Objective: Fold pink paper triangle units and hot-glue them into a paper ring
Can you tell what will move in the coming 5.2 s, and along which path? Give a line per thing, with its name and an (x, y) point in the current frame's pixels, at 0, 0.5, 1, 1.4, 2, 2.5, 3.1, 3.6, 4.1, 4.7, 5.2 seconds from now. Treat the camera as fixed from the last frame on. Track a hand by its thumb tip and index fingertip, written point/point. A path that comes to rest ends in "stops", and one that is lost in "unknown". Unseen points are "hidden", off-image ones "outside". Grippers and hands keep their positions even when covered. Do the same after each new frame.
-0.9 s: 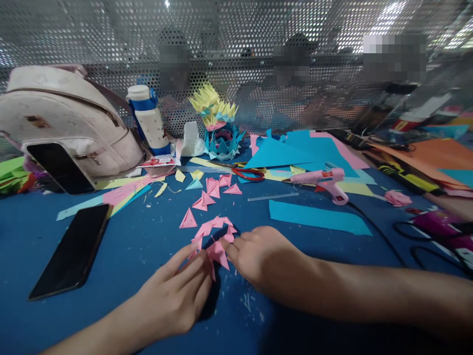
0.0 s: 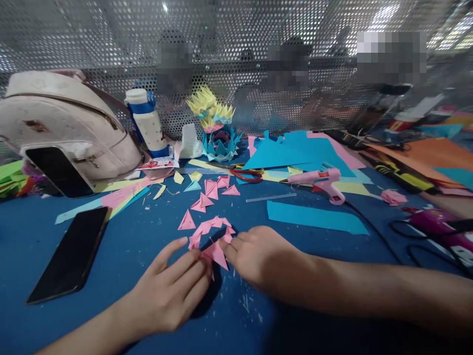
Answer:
pink paper ring: (212, 243) (207, 240) (204, 239) (203, 237) (202, 236) (199, 237) (201, 237) (202, 231) (203, 240) (203, 235) (202, 234)
left hand: (205, 277)/(210, 272) (199, 270)/(204, 272) (198, 266)/(204, 268) (195, 248)/(201, 256) (200, 243)/(201, 238) (204, 240)/(203, 243) (202, 234)/(199, 242) (202, 245)/(202, 249) (198, 257)/(198, 265) (196, 246)/(205, 252) (197, 247)/(205, 252)
right hand: (235, 256)/(226, 249) (221, 263)/(228, 256) (221, 249)/(221, 247) (218, 245)/(217, 245) (212, 248)/(212, 243) (210, 244)/(206, 244) (209, 245)/(209, 244) (214, 241)/(213, 240) (217, 246)/(214, 250) (217, 244)/(215, 243) (218, 243)/(215, 242)

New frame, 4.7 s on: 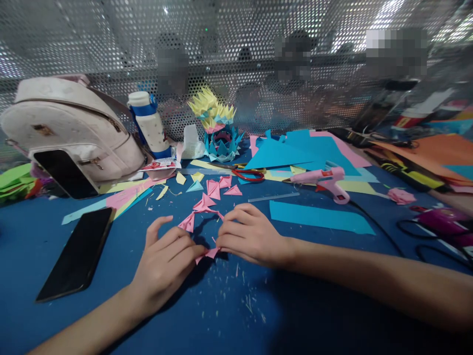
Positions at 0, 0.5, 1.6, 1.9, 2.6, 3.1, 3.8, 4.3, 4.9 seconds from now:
pink paper ring: (205, 236) (204, 235) (208, 227) (207, 227) (206, 226) (218, 253) (225, 261) (225, 261) (217, 259)
pink hot glue gun: (324, 179) (324, 179) (324, 179) (324, 179) (324, 179) (324, 179) (324, 179) (324, 179) (336, 173)
left hand: (199, 246)/(207, 252) (200, 247)/(207, 253) (194, 233)/(196, 224) (191, 232)/(194, 227) (191, 235)/(195, 225) (195, 253)/(209, 255) (181, 217)/(184, 218) (205, 232)/(205, 226) (210, 236)/(202, 235)
right hand: (219, 244)/(218, 243) (220, 244)/(217, 242) (218, 238)/(221, 237) (227, 222)/(220, 229) (231, 239)/(221, 241) (235, 278)/(232, 269) (274, 288)/(263, 280) (355, 203)/(356, 198) (328, 186)/(326, 185)

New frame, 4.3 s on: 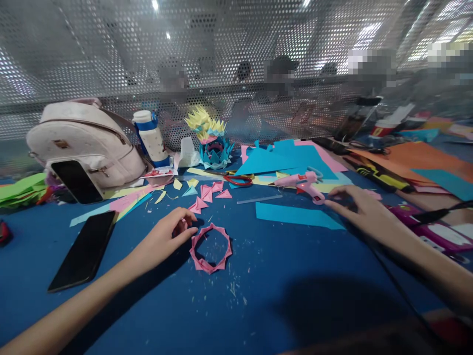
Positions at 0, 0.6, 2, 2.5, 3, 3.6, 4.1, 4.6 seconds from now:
pink paper ring: (211, 248) (204, 246) (207, 223) (206, 224) (205, 225) (206, 225) (205, 222) (209, 227)
pink hot glue gun: (303, 183) (308, 176) (249, 225) (249, 224) (250, 224) (250, 234) (252, 232) (283, 209)
left hand: (196, 227)/(197, 223) (200, 229)/(193, 230) (201, 237)/(201, 237) (201, 235)/(200, 237) (201, 235)/(200, 237) (201, 235)/(200, 237) (198, 235)/(197, 237) (200, 243)/(198, 246)
right hand: (324, 201)/(327, 198) (301, 187)/(302, 187) (244, 233)/(251, 231) unknown

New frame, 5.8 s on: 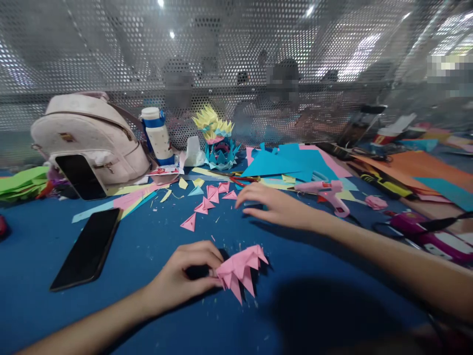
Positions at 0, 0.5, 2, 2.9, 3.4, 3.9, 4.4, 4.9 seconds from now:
pink paper ring: (240, 270) (241, 278) (235, 261) (213, 226) (215, 234) (212, 232) (211, 225) (213, 221)
folded pink paper triangle: (189, 223) (190, 225) (220, 222) (226, 191) (219, 240) (220, 244) (220, 236) (220, 233)
left hand: (227, 285)/(229, 281) (224, 293)/(225, 288) (224, 277)/(223, 276) (210, 244)/(205, 249) (209, 240)/(205, 240) (205, 226)/(203, 226) (201, 217)/(199, 218) (210, 240)/(201, 221)
right hand: (244, 209)/(238, 209) (187, 233)/(186, 221) (220, 220)/(223, 217) (231, 193)/(231, 192) (225, 231)/(225, 240) (223, 240)/(220, 244) (222, 234)/(217, 236) (222, 230)/(219, 234)

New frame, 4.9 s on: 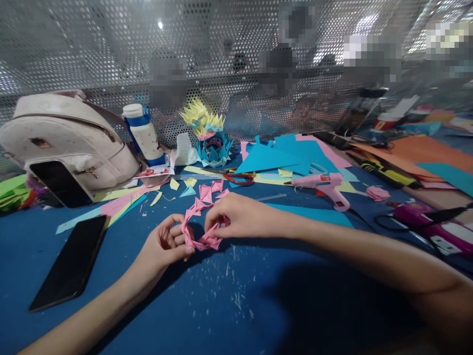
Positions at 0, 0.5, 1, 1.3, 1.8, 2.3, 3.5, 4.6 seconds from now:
pink paper ring: (202, 226) (198, 234) (196, 228) (197, 228) (198, 228) (195, 228) (199, 254) (207, 265)
left hand: (197, 247)/(189, 226) (197, 249)/(189, 254) (196, 243)/(189, 242) (196, 242)/(190, 239) (196, 240)/(189, 235) (194, 235)/(190, 223) (182, 272)/(197, 276) (193, 294)/(194, 302)
right hand: (211, 235)/(208, 240) (206, 239)/(208, 240) (209, 239)/(206, 243) (208, 239)/(204, 244) (205, 233)/(205, 242) (207, 246)/(203, 242) (205, 241)/(219, 242) (206, 253)/(221, 252)

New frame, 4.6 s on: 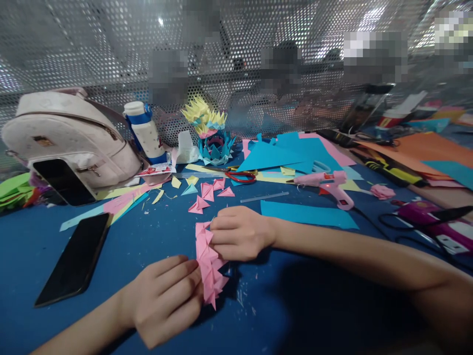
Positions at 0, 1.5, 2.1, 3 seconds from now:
pink paper ring: (209, 263) (191, 222) (188, 219) (194, 220)
left hand: (195, 292)/(197, 300) (189, 228)/(185, 226) (188, 226)/(187, 216) (189, 225)/(188, 221)
right hand: (208, 251)/(223, 250) (198, 241)/(201, 235) (197, 238)/(201, 230) (197, 231)/(199, 227)

